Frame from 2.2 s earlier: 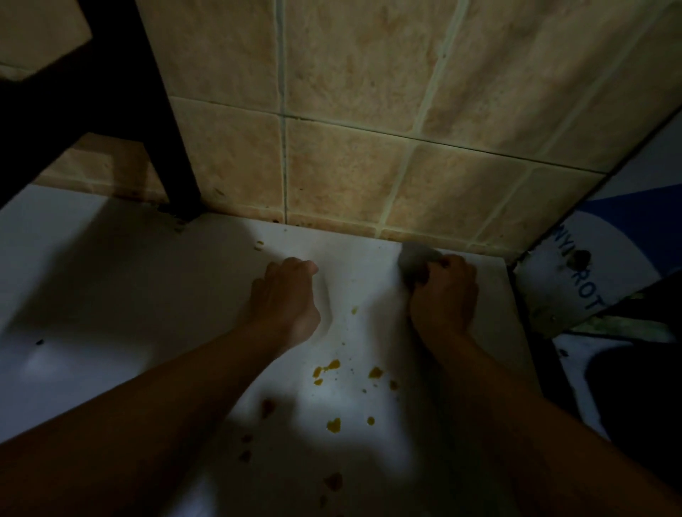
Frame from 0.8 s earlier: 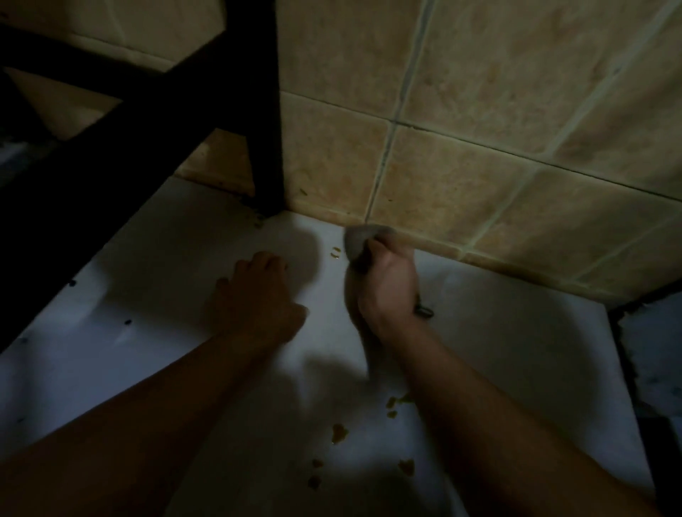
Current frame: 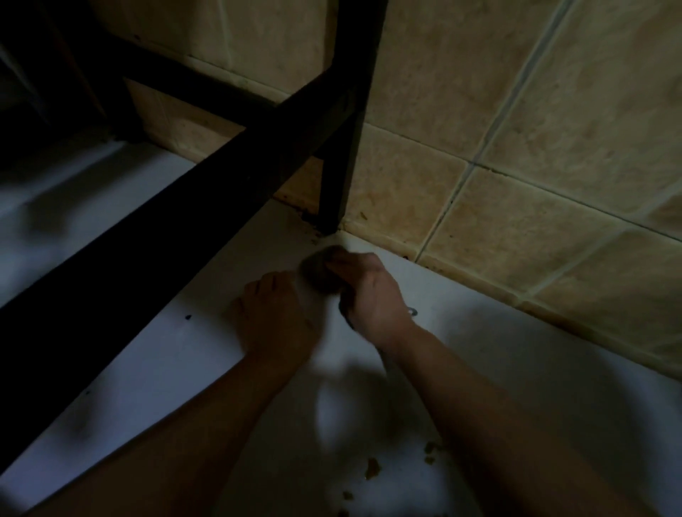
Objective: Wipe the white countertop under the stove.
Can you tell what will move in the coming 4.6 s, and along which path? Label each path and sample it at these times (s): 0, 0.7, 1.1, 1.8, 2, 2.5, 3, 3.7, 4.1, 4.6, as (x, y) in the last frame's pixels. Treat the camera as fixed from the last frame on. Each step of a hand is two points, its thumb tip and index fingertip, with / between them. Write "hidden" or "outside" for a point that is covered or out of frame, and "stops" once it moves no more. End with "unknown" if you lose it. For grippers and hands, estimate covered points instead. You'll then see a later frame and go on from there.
gray cleaning cloth: (324, 270) (387, 285) (450, 316) (550, 404) (550, 452) (507, 483) (441, 453) (349, 440) (311, 382) (287, 338)
left hand: (305, 314)/(283, 266) (309, 349)/(299, 297) (342, 364)/(338, 314) (396, 405)/(399, 373) (427, 427)/(432, 373) (420, 503)/(430, 429) (352, 491)/(357, 415) (276, 456)/(283, 437) (265, 462)/(250, 441) (220, 479)/(213, 416)
right hand: (351, 290)/(328, 261) (408, 302)/(392, 279) (467, 344)/(460, 314) (582, 441)/(565, 397) (589, 507)/(575, 436) outside/(526, 463) (472, 493)/(454, 447) (382, 484)/(363, 435) (342, 414)/(318, 380) (313, 357)/(292, 320)

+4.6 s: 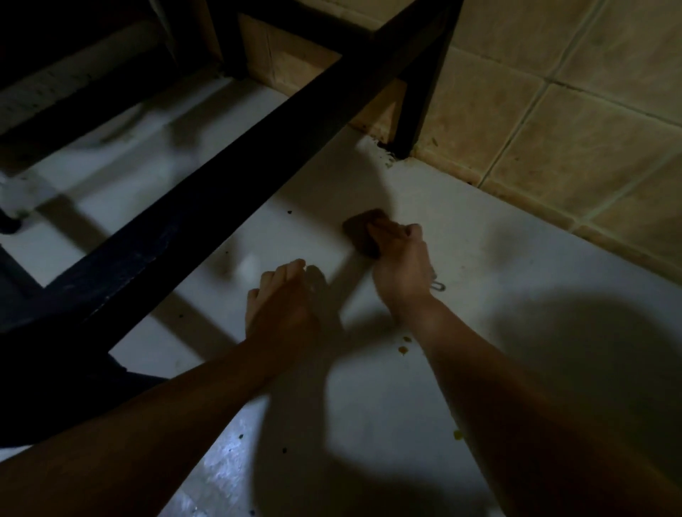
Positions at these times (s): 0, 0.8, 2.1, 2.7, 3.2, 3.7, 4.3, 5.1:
gray cleaning cloth: (364, 232) (422, 316) (613, 419) (547, 471) (483, 359) (462, 349) (453, 334) (325, 303)
left hand: (319, 311)/(313, 274) (344, 354)/(355, 312) (437, 395)/(471, 345) (494, 418)/(536, 373) (398, 386)/(412, 332) (332, 392)/(372, 333) (326, 357)/(334, 334) (267, 382)/(274, 359)
right hand: (385, 247)/(369, 220) (447, 342)/(436, 312) (628, 461)/(641, 420) (549, 483)/(557, 467) (477, 401)/(506, 358) (472, 394)/(473, 368) (465, 356)/(465, 330) (338, 316)/(334, 296)

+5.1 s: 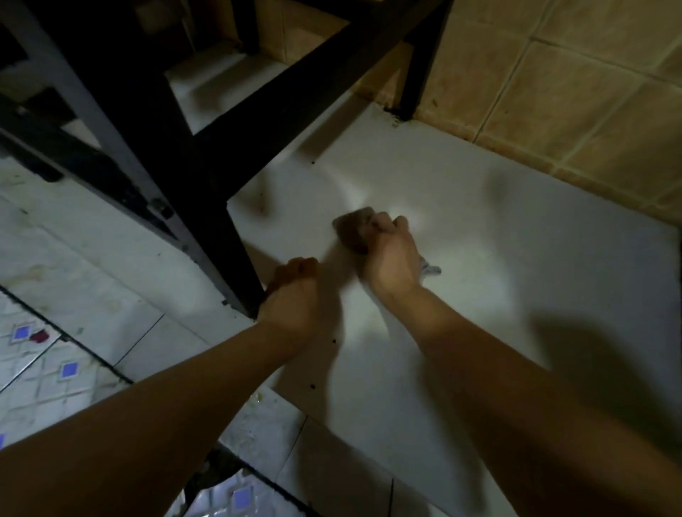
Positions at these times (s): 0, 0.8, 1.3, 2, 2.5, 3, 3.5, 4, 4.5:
gray cleaning cloth: (355, 229) (429, 305) (511, 358) (560, 476) (602, 488) (520, 419) (371, 362) (269, 340) (267, 377)
left hand: (310, 296)/(312, 279) (306, 357)/(315, 321) (387, 386)/(405, 340) (448, 470)/(479, 414) (386, 461)/(415, 408) (321, 428)/(342, 376) (261, 397)/(267, 342) (234, 389)/(235, 336) (242, 401)/(240, 344)
right hand: (367, 238)/(362, 224) (450, 328)/(439, 296) (536, 394)/(518, 355) outside/(572, 474) outside/(625, 486) (520, 437)/(523, 423) (378, 396)/(373, 354) (299, 358)/(271, 316) (301, 416)/(269, 368)

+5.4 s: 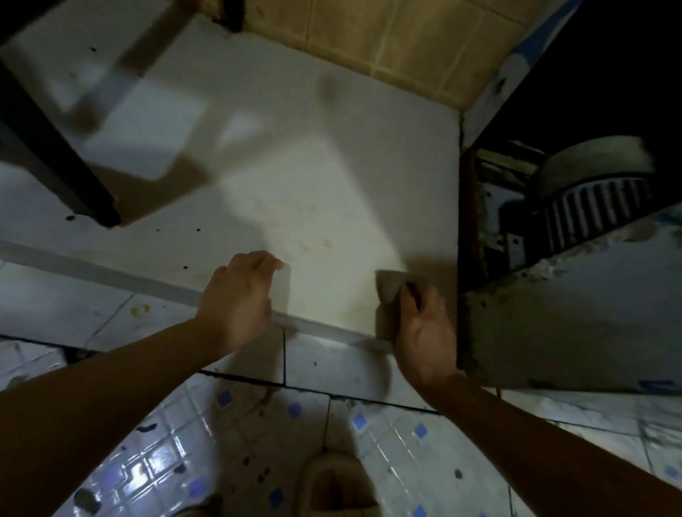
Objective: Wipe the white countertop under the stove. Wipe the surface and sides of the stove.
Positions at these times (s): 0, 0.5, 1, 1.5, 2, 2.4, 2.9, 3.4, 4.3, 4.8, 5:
gray cleaning cloth: (395, 289) (391, 270) (313, 184) (292, 114) (335, 78) outside hidden hidden hidden hidden hidden
left hand: (262, 296)/(276, 259) (280, 288)/(291, 249) (229, 215)/(226, 170) (226, 142)/(220, 95) (242, 39)/outside outside unknown
right hand: (401, 326)/(403, 294) (396, 284)/(399, 262) (338, 206)/(323, 169) (312, 140)/(301, 110) (351, 108)/(349, 73) outside unknown

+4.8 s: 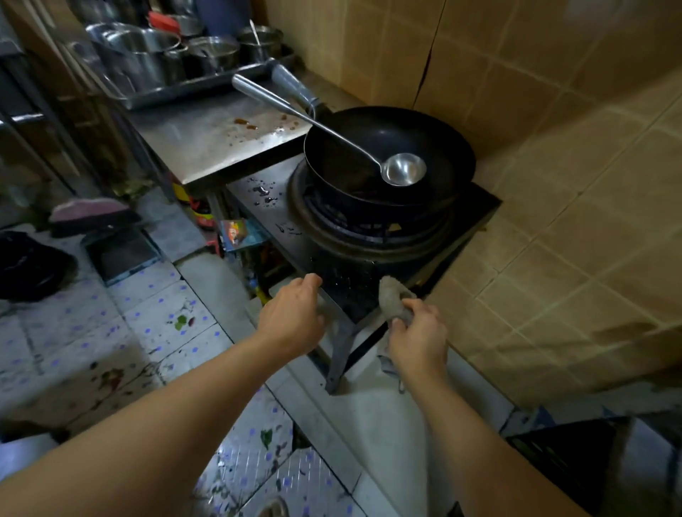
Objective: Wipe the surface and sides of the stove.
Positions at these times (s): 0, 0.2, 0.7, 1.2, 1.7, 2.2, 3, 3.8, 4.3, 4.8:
gray cleaning cloth: (394, 303) (382, 297) (376, 264) (341, 259) (339, 265) (319, 260) (312, 251) (368, 272) (354, 264) (406, 269)
left hand: (320, 311)/(319, 274) (309, 312)/(312, 276) (317, 286)/(318, 255) (308, 282)/(310, 252) (295, 284)/(297, 253) (275, 285)/(278, 254) (282, 289)/(284, 258) (345, 285)/(351, 260) (326, 281)/(330, 260) (350, 281)/(361, 254)
right hand: (400, 314)/(407, 295) (388, 307)/(395, 291) (378, 280)/(381, 266) (337, 282)/(336, 246) (345, 285)/(343, 253) (319, 282)/(319, 253) (309, 268)/(308, 236) (372, 293)/(370, 262) (356, 273)/(352, 251) (394, 277)/(408, 259)

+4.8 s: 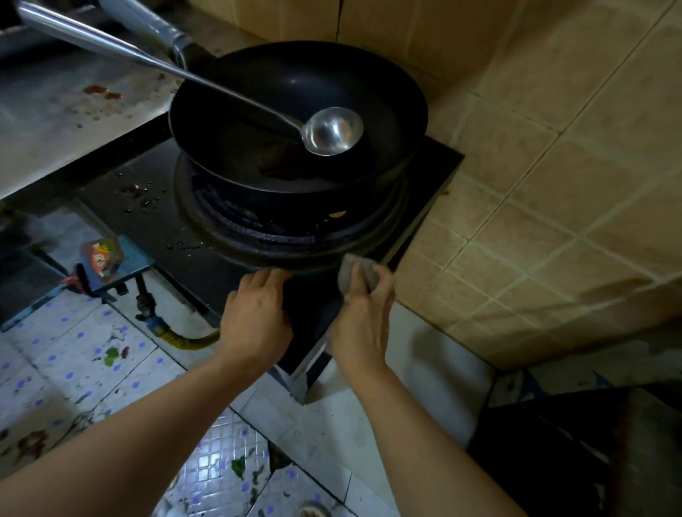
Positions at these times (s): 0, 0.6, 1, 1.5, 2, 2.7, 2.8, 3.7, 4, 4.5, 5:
gray cleaning cloth: (354, 275) (345, 290) (323, 318) (254, 382) (155, 280) (259, 358) (264, 371) (164, 241) (153, 225) (134, 192) (134, 191)
left hand: (276, 309)/(287, 265) (259, 327)/(268, 291) (230, 353)/(247, 308) (191, 375)/(202, 327) (136, 354)/(141, 309) (163, 383)/(181, 340) (154, 385)/(173, 341) (131, 296)/(130, 254) (113, 274)/(111, 232) (105, 271)/(102, 236) (104, 256)/(97, 219)
right hand: (340, 289)/(354, 259) (330, 310)/(345, 271) (318, 337)/(334, 296) (252, 393)/(267, 353) (160, 296)/(158, 275) (293, 428)/(282, 404) (283, 400)/(276, 380) (187, 264)/(174, 232) (174, 241)/(167, 224) (149, 202)/(146, 183) (148, 205)/(153, 185)

